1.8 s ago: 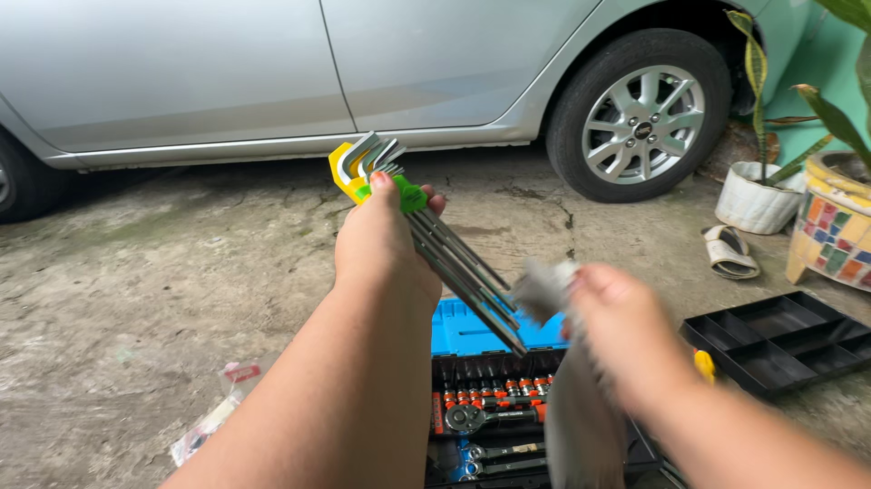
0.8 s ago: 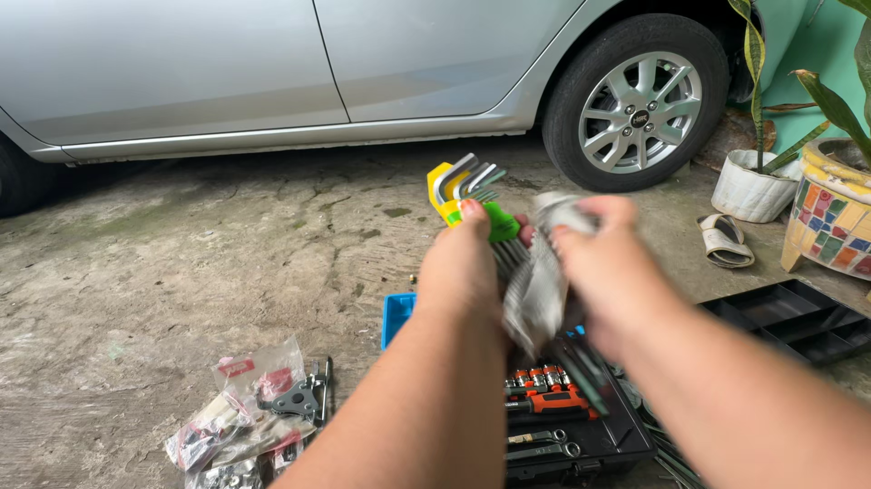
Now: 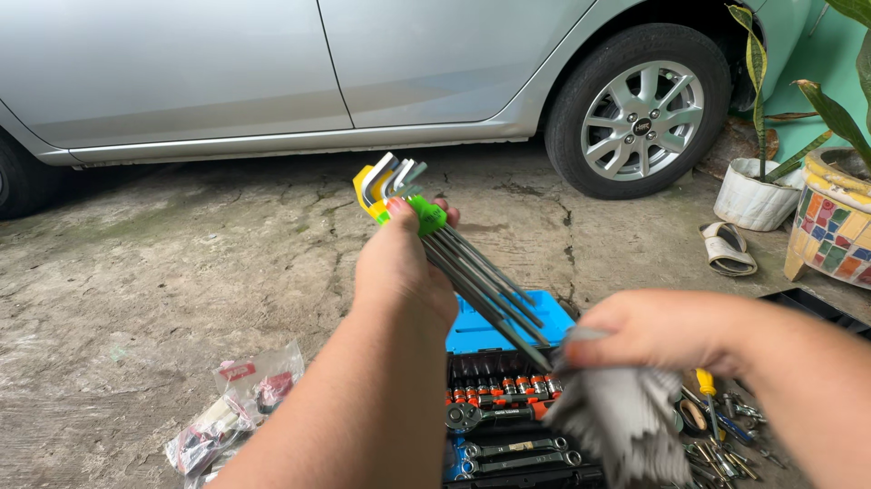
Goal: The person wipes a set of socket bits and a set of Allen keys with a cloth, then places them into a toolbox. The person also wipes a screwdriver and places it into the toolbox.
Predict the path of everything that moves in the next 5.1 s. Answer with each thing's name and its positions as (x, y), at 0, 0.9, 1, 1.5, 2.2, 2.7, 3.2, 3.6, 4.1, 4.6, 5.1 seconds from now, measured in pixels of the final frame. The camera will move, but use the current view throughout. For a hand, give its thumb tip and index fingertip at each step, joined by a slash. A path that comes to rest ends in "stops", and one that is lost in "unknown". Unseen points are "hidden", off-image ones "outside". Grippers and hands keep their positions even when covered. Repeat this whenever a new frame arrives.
Allen key set in yellow and green holder: (438, 238) (481, 236) (480, 240) (431, 229) (435, 294) (465, 285) (491, 377) (503, 410) (507, 431) (505, 440) (525, 453)
gray cloth: (619, 414) (590, 407) (607, 326) (452, 243) (523, 447) (557, 438) (616, 450) (606, 457) (611, 454) (612, 459) (574, 341)
left hand: (392, 199)/(421, 199) (456, 170)/(473, 180) (455, 182)/(473, 194) (405, 202)/(453, 206) (389, 245)/(405, 259) (421, 255)/(416, 262) (421, 352)/(427, 346) (442, 410)/(440, 400) (446, 434)/(447, 427) (447, 437)/(447, 431) (440, 404)/(436, 397)
right hand: (559, 336)/(566, 362) (538, 269)/(523, 301) (582, 228)/(556, 252) (487, 323)/(479, 300) (512, 395)/(523, 331) (538, 340)/(506, 352) (570, 380)/(570, 395) (581, 396)/(570, 400) (577, 412)/(575, 426) (575, 425)/(573, 438) (572, 286)/(562, 300)

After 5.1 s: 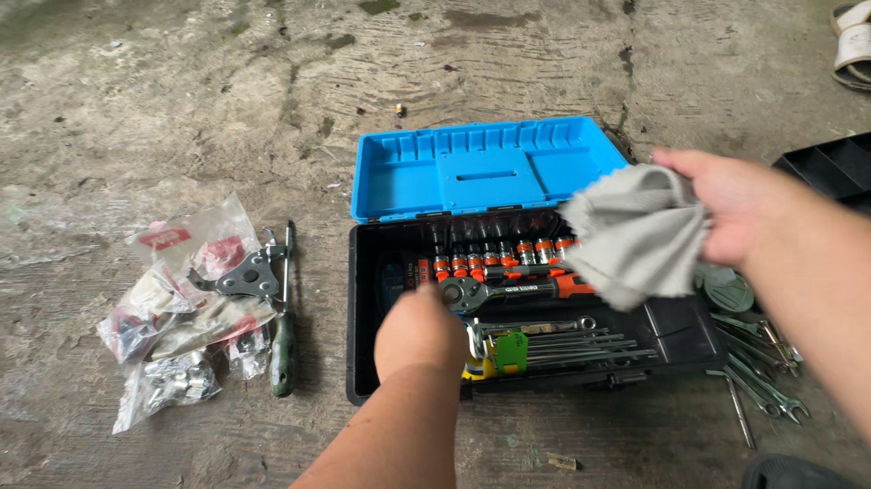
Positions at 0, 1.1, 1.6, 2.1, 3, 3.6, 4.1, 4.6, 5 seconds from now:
gray cloth: (637, 234) (524, 288) (516, 206) (644, 102) (668, 124) (648, 110) (621, 122) (674, 104) outside
green-handled screwdriver: (286, 311) (318, 306) (397, 199) (660, 144) (635, 192) (656, 186) (696, 185) (721, 186) (715, 213)
left hand: (442, 316)/(438, 304) (342, 341)/(298, 340) (379, 233)/(389, 257) (665, 223)/(600, 247) (567, 176)/(541, 221) (626, 153)/(607, 214) (644, 206)/(638, 221) (677, 180)/(638, 251) (633, 183)/(613, 250)
right hand: (652, 150)/(629, 172) (534, 215)/(514, 229) (583, 148)/(564, 134) (729, 42)/(687, 41) (761, 129)/(708, 120) (722, 67)/(673, 68) (725, 71)/(679, 73) (745, 77)/(725, 82) outside

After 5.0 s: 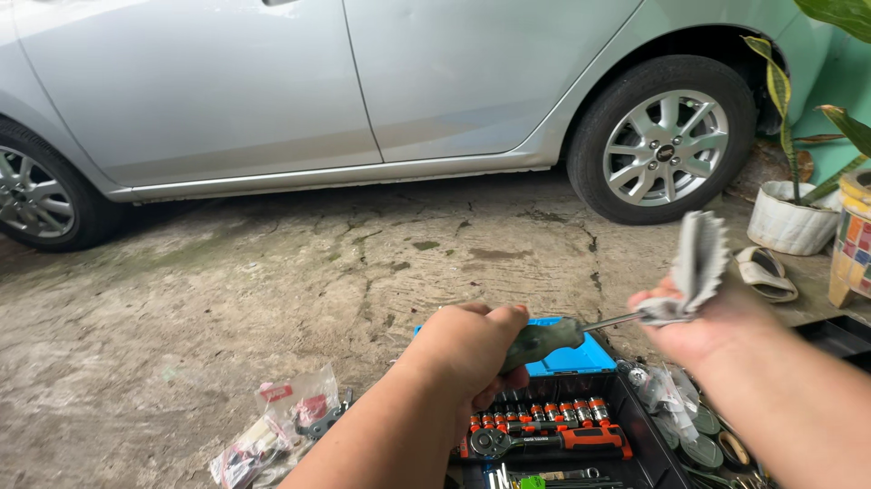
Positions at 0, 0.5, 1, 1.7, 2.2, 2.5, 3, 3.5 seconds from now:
gray cloth: (694, 274) (698, 265) (552, 327) (621, 332) (619, 331) (581, 340) (566, 287) (545, 311)
green-handled screwdriver: (578, 329) (582, 333) (539, 323) (548, 336) (547, 337) (566, 344) (551, 267) (481, 280)
left hand: (522, 308)/(528, 336) (518, 323)/(526, 353) (497, 301)/(493, 336) (497, 309)/(496, 337) (496, 310)/(495, 335) (562, 338)/(534, 335) (521, 296)/(529, 287) (499, 270)/(508, 283)
right hand: (692, 260)/(696, 267) (705, 262)/(697, 256) (529, 354)/(535, 312) (593, 342)/(613, 333) (597, 341)/(613, 328) (575, 348)/(588, 340) (623, 257)/(565, 276) (517, 292)/(506, 334)

